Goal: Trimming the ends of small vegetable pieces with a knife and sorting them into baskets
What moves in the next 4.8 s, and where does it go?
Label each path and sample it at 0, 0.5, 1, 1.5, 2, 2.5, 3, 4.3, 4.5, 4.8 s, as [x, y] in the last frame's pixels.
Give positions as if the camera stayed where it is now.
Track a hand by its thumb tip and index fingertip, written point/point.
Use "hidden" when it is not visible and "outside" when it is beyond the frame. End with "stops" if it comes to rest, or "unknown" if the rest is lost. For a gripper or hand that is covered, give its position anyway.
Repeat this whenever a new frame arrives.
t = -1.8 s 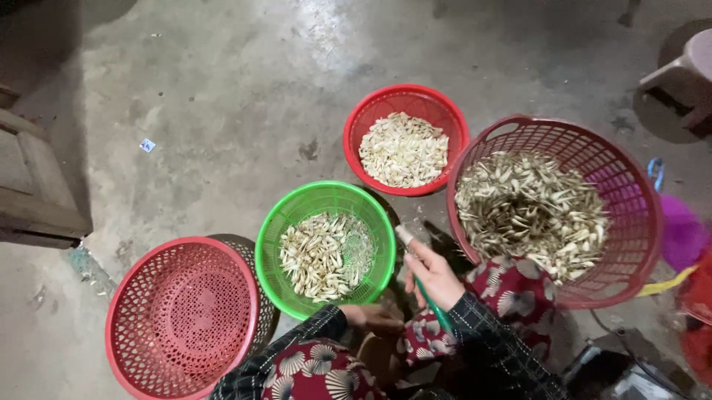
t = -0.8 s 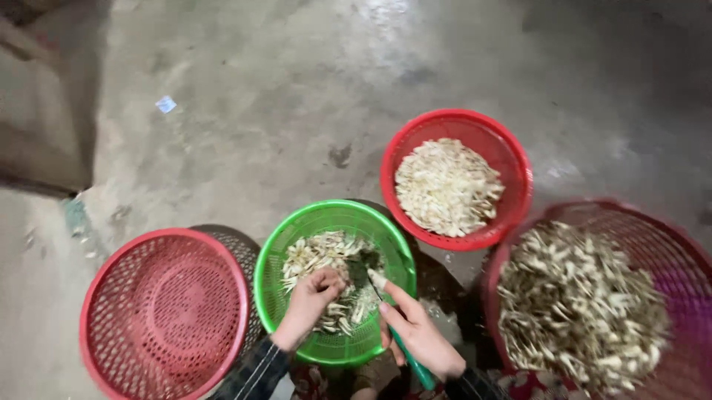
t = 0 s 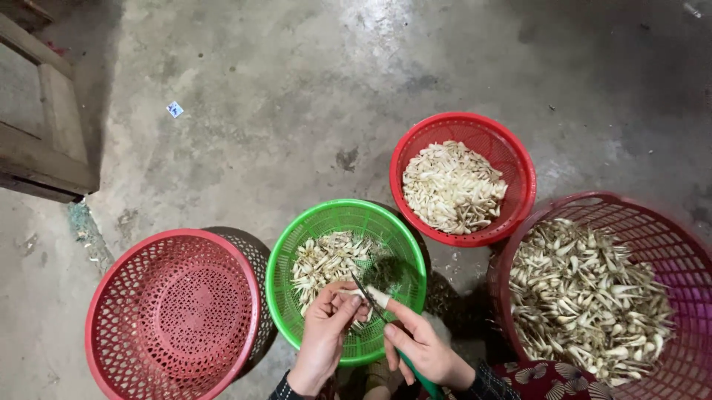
green-handled knife: [392, 330] [386, 325] [387, 325] [394, 318] [391, 319] [392, 318] [394, 317] [411, 329] [395, 315] [422, 322]
small white shallot bulb: [353, 294] [353, 302] [356, 305] [369, 307] [361, 298] [363, 296] [368, 295] [383, 288] [371, 293] [382, 286]
left hand: [356, 301]/[357, 284] [358, 308]/[355, 293] [361, 310]/[356, 295] [367, 314]/[366, 299] [365, 305]/[361, 290] [367, 306]/[363, 296] [363, 301]/[368, 282] [368, 300]/[366, 293] [367, 302]/[364, 298] [365, 299]/[362, 292]
right hand: [389, 332]/[377, 296] [388, 339]/[379, 298] [387, 337]/[379, 297] [392, 321]/[385, 285] [392, 331]/[383, 290] [392, 327]/[382, 288] [392, 326]/[389, 277] [402, 318]/[401, 270] [392, 326]/[389, 276] [410, 304]/[407, 262]

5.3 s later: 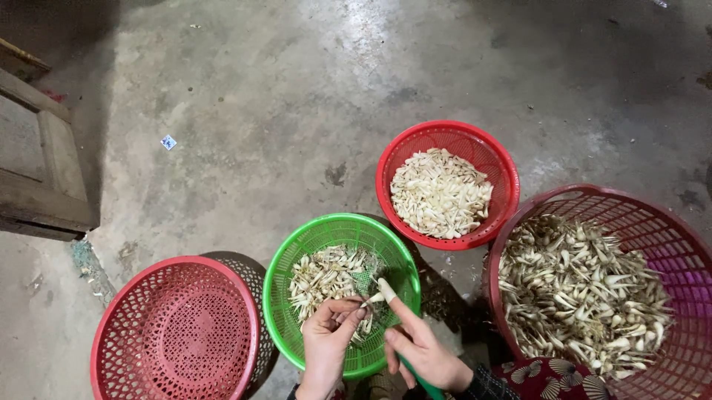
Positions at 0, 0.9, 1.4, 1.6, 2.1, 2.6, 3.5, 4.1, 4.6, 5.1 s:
green-handled knife: [393, 340] [393, 336] [401, 340] [410, 331] [408, 333] [410, 329] [399, 342] [397, 328] [397, 345] [393, 330]
small white shallot bulb: [375, 299] [373, 298] [370, 300] [372, 299] [371, 298] [370, 299] [374, 304] [367, 306] [369, 303] [362, 308]
right hand: [387, 336]/[384, 285] [388, 335]/[385, 287] [395, 328]/[385, 289] [403, 319]/[389, 286] [399, 321]/[388, 288] [403, 314]/[392, 282] [397, 332]/[381, 295] [393, 330]/[382, 293] [391, 336]/[380, 291] [392, 336]/[376, 301]

